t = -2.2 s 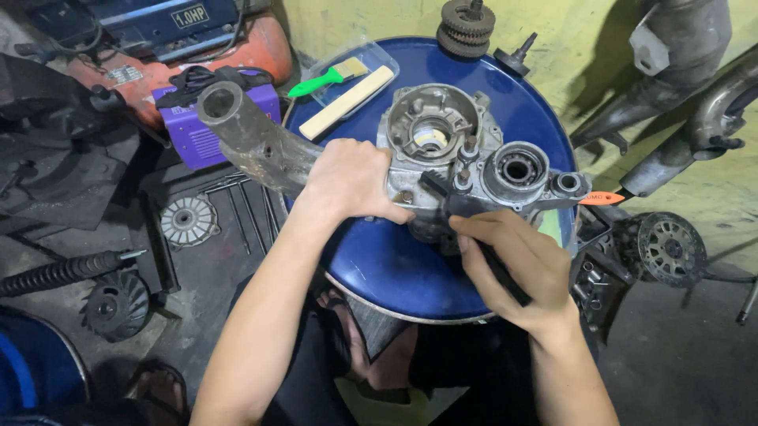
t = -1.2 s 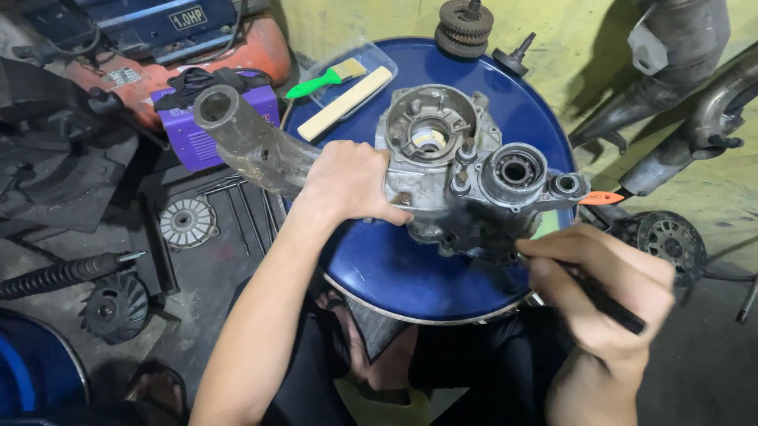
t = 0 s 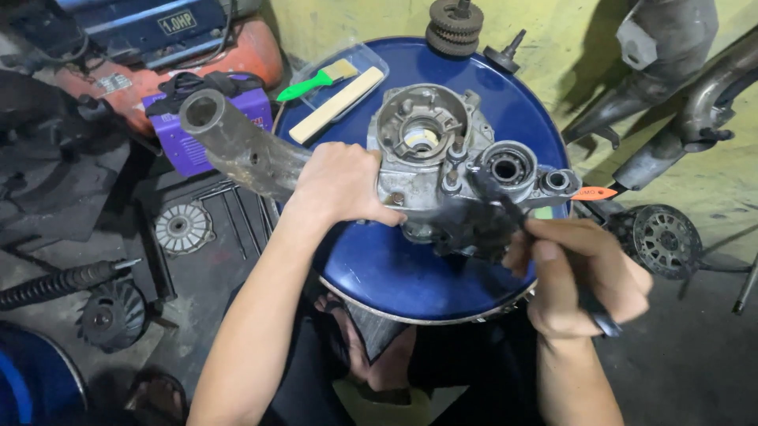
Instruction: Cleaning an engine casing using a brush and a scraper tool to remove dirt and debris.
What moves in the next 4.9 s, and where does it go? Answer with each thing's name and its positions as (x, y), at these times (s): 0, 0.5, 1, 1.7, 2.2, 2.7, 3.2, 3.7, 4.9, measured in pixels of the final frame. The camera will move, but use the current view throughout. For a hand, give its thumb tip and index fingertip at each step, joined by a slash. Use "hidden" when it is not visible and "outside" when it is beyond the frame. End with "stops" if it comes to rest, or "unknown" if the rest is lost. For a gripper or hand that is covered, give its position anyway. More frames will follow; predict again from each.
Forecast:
black scrubbing brush: (529, 233) (526, 232) (535, 268) (487, 238) (472, 231) (451, 221) (458, 223) (464, 268) (458, 226)
right hand: (551, 234)/(537, 225) (542, 224)/(525, 220) (550, 259)/(532, 252) (484, 228)/(469, 222) (475, 220)/(464, 214) (443, 205)/(452, 209) (452, 203)/(457, 211) (442, 248)/(463, 243) (449, 209)/(457, 217)

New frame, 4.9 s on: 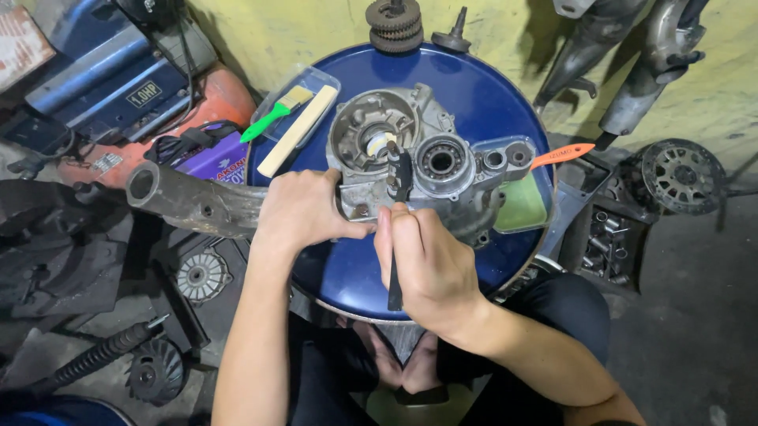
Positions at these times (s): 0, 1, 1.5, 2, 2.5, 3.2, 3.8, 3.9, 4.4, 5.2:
black scrubbing brush: (397, 231) (394, 235) (397, 234) (437, 229) (459, 242) (536, 208) (544, 200) (538, 200) (509, 209) (521, 208)
left hand: (373, 238)/(334, 190) (371, 238)/(333, 190) (370, 239)/(332, 189) (372, 233)/(327, 198) stops
right hand: (382, 217)/(394, 222) (383, 214)/(391, 219) (378, 214)/(387, 214) (410, 227)/(408, 221) (430, 237)/(427, 232) (517, 221)/(514, 204) (534, 210)/(530, 197) (527, 212)/(523, 199) (490, 220)/(490, 210) (507, 216)/(507, 206)

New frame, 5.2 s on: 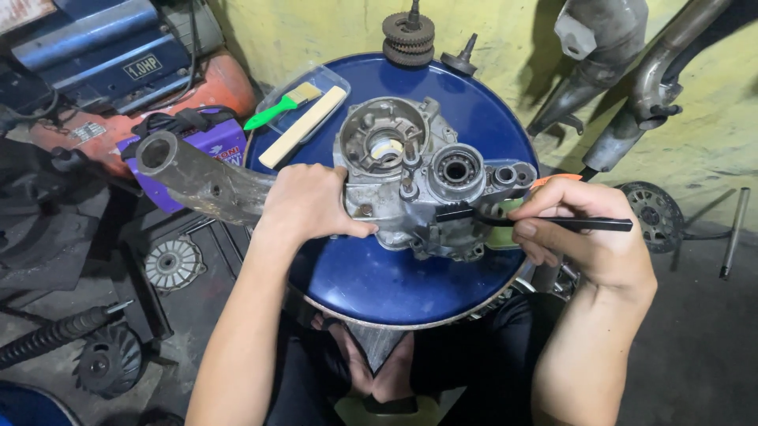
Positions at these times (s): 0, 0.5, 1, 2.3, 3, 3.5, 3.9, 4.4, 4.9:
black scrubbing brush: (533, 221) (557, 225) (542, 215) (594, 223) (529, 235) (519, 217) (508, 235) (530, 275) (505, 229)
right hand: (519, 227)/(520, 219) (574, 228)/(567, 213) (537, 217)/(533, 207) (565, 217)/(566, 212) (520, 207)/(511, 230) (515, 181)/(504, 201) (501, 202)/(499, 229) (555, 231)/(543, 264) (511, 195)/(502, 216)

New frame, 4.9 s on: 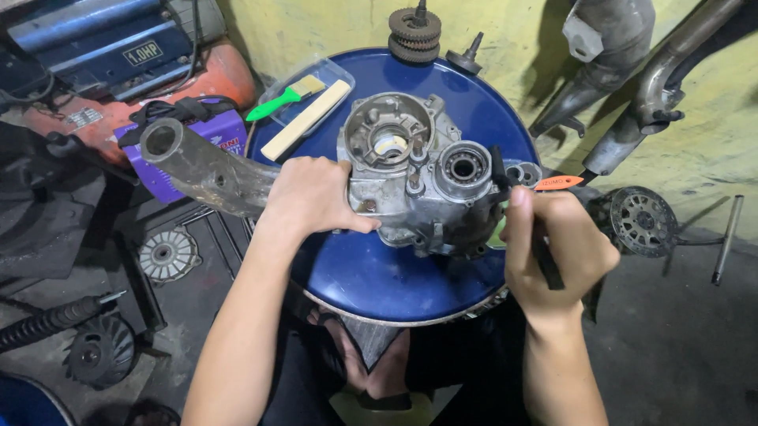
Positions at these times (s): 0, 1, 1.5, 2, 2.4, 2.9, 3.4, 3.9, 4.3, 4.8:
orange-handled paintbrush: (548, 183) (548, 183) (548, 183) (548, 183) (551, 181) (541, 158) (547, 159) (548, 161) stops
left hand: (379, 230)/(335, 193) (375, 232)/(340, 186) stops
right hand: (522, 192)/(512, 213) (542, 210)/(545, 209) (539, 219)/(554, 213) (533, 213)/(550, 202) (554, 172)/(561, 177) (521, 166)/(527, 171) (534, 178)/(532, 185) (531, 183)/(538, 194) (525, 182)/(538, 195) (523, 184)/(535, 196)

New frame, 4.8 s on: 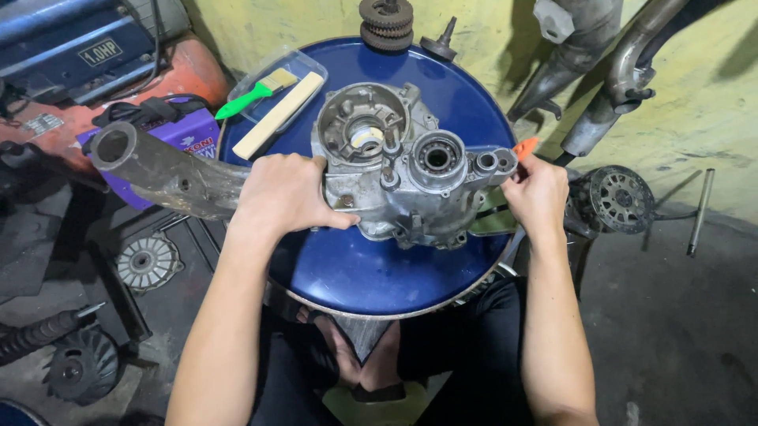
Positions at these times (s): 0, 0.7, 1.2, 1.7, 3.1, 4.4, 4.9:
orange-handled paintbrush: (521, 150) (539, 150) (642, 130) (558, 135) (540, 82) (535, 115) (549, 136)
right hand: (501, 170)/(513, 182) (521, 153)/(535, 168) (660, 114)/(648, 124) (545, 121)/(539, 130) (536, 73)/(530, 80) (516, 100)/(520, 110) (538, 119)/(528, 128)

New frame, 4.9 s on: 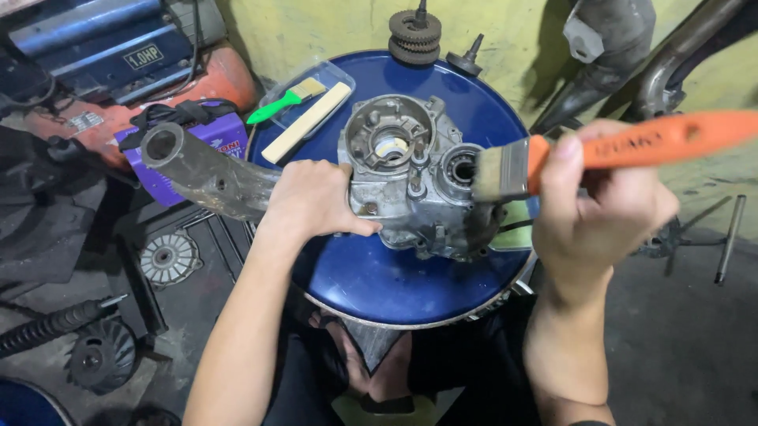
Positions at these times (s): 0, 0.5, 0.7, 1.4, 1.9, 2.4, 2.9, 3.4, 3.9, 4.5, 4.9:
orange-handled paintbrush: (586, 153) (587, 103) (552, 78) (550, 72) (536, 65) (520, 62) (518, 60) (450, 64) (474, 66) (434, 111) (435, 118)
right hand: (575, 136)/(563, 144) (584, 89)/(570, 100) (545, 59)/(537, 77) (542, 54)/(539, 86) (530, 49)/(526, 78) (511, 51)/(505, 77) (513, 53)/(502, 68) (442, 64)/(434, 72) (476, 78)/(461, 86) (424, 139)/(427, 141) (414, 137)/(427, 149)

